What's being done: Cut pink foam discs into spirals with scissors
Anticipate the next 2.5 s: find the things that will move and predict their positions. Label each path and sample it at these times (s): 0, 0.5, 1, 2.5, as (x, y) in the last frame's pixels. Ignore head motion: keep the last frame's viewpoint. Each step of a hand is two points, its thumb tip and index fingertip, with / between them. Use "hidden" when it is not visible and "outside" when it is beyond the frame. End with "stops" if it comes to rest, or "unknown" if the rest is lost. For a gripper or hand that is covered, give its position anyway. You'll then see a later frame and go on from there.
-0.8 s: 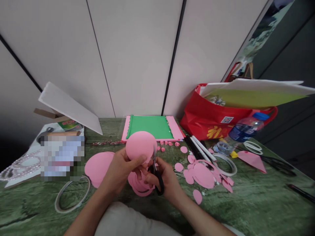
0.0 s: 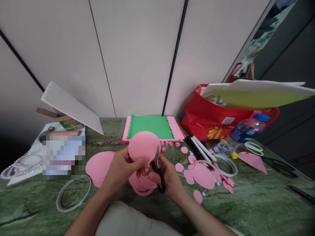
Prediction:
left hand: (149, 161)/(146, 161) (148, 160)/(144, 159) (147, 153)/(144, 158) (151, 158)/(147, 167)

